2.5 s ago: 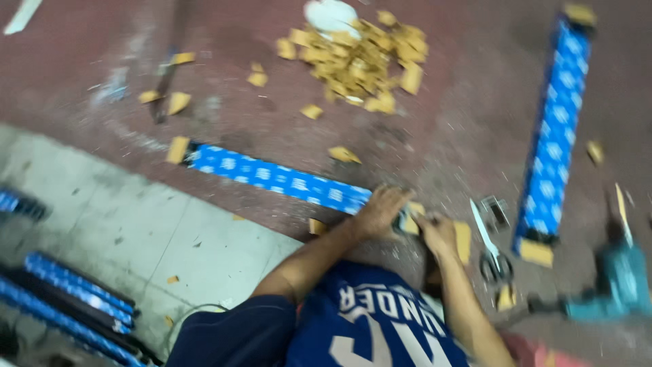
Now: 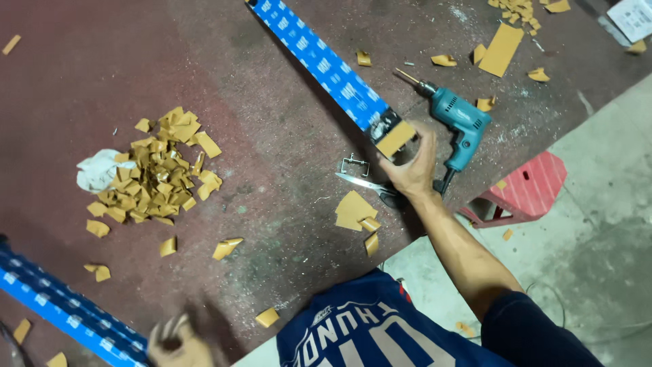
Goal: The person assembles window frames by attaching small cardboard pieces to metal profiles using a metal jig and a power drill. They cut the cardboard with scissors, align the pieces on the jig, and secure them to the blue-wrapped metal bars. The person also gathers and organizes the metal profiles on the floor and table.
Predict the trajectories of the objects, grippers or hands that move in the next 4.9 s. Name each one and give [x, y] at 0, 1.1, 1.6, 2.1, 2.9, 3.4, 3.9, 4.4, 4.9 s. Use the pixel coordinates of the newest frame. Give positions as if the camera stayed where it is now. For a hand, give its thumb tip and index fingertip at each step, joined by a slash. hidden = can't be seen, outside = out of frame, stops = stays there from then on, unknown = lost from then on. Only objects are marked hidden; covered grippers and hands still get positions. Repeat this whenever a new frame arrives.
short blue-wrapped metal profile: [66, 306] [66, 350] [66, 350] [84, 334] [55, 319] [10, 330] [57, 273] [90, 272] [170, 328]
short blue-wrapped metal profile: [326, 69] [221, 116] [218, 123] [283, 106] [355, 87] stops
left hand: [200, 309]/[170, 315] [229, 325]/[211, 334] [229, 337]/[213, 347] outside [155, 313]/[163, 310] [91, 303]/[120, 293] [155, 233]/[163, 237] [195, 250]/[197, 245] [135, 325]/[146, 316]
right hand: [379, 153]/[410, 125] [235, 216]/[170, 208] [249, 225]/[188, 223] unknown

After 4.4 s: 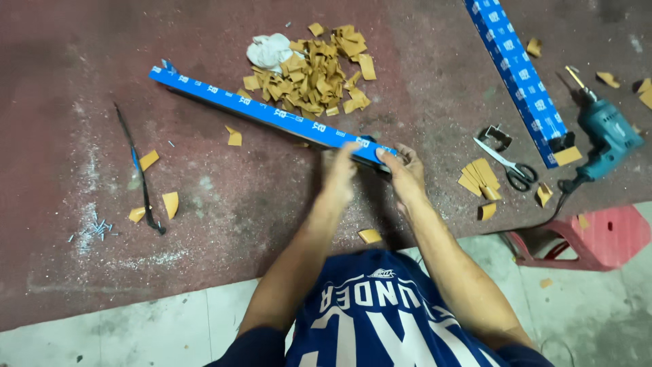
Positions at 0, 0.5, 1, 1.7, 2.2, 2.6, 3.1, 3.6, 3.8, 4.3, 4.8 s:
short blue-wrapped metal profile: [275, 117] [316, 197] [311, 230] [311, 233] [298, 235] [267, 244] stops
pile of yellow paper scraps: [311, 73] [311, 73] [311, 73] [311, 73] [311, 73] [311, 73] [311, 73] [326, 68] [332, 70] [416, 70] [413, 58]
crumpled white rag: [269, 51] [269, 51] [269, 51] [269, 51] [269, 51] [269, 51] [269, 51] [274, 47] [306, 28] [421, 16] [433, 5]
left hand: [361, 139]/[345, 144] [276, 186]/[274, 188] [258, 227]/[263, 227] [266, 238]/[271, 248] [249, 241]/[258, 254] [229, 253]/[220, 273] [273, 179]/[223, 165] [300, 77]/[257, 49] [323, 59]/[297, 26] [433, 60]/[416, 11] [311, 83]/[285, 62]
right hand: [380, 151]/[397, 146] [462, 188]/[470, 170] [443, 213]/[443, 173] [433, 224]/[434, 180] [418, 226]/[413, 183] [388, 236]/[381, 191] [377, 172]/[403, 133] [398, 173]/[422, 144] [396, 174]/[421, 143] [398, 168]/[423, 141] [398, 169]/[420, 142]

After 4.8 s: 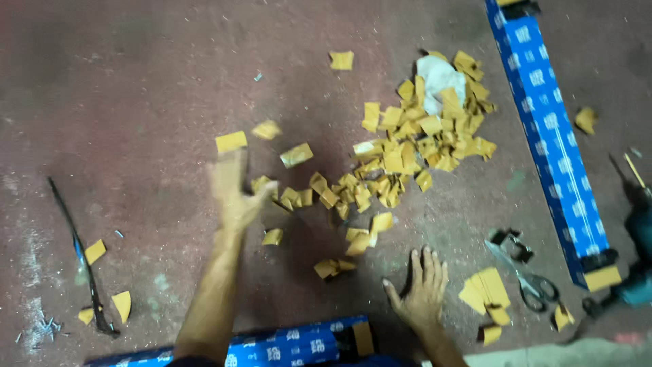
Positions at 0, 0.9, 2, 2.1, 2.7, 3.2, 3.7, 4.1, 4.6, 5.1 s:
pile of yellow paper scraps: [418, 138] [427, 144] [447, 139] [440, 143] stops
glossy yellow paper scrap: [296, 155] [296, 155] [296, 155] [296, 155] [296, 155] [296, 155] [342, 145] hidden hidden hidden
left hand: [279, 183]/[248, 150] [405, 142]/[403, 106] [426, 189]/[414, 146] [373, 205]/[363, 170] [394, 149]/[364, 116] [375, 156]/[359, 135] [332, 136]/[331, 139] [293, 137]/[289, 128] [377, 150]/[362, 114] [380, 226]/[379, 217]

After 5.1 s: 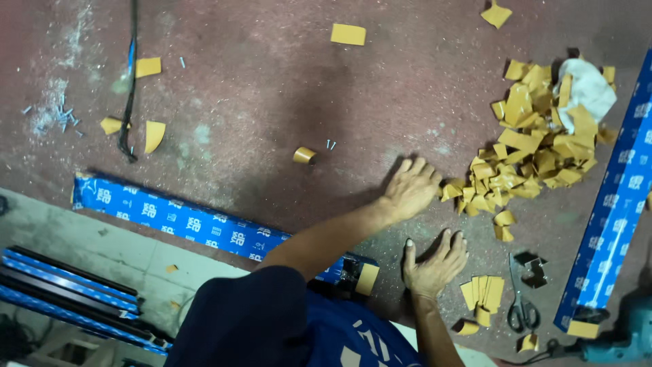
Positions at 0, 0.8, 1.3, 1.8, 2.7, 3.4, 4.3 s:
short blue-wrapped metal profile: [224, 232] [224, 232] [224, 232] [224, 232] [224, 232] [224, 232] [225, 256]
curled yellow paper scrap: [304, 155] [304, 155] [320, 105] hidden hidden hidden hidden
left hand: [431, 189]/[434, 180] [365, 152]/[353, 122] [311, 107]/[318, 99] [358, 40]/[351, 47] outside [483, 119]/[488, 96] [268, 267]/[268, 259]

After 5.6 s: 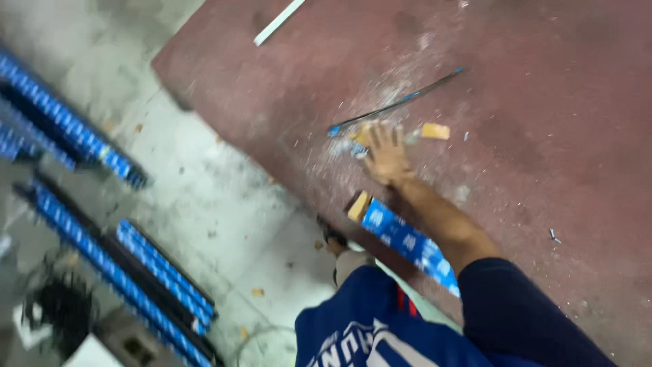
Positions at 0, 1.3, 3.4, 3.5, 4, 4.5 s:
right hand: [360, 156]/[367, 129] [333, 111]/[336, 113] unknown

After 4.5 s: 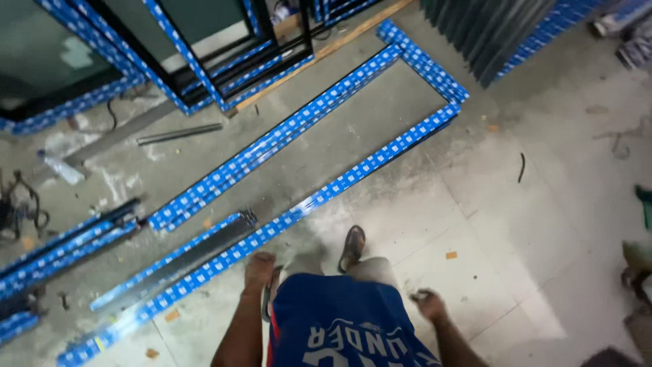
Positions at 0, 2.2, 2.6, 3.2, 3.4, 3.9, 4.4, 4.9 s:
bunch of long blue-wrapped metal profiles: [275, 138] hidden [294, 188] [234, 249] [205, 279] [182, 364] outside outside

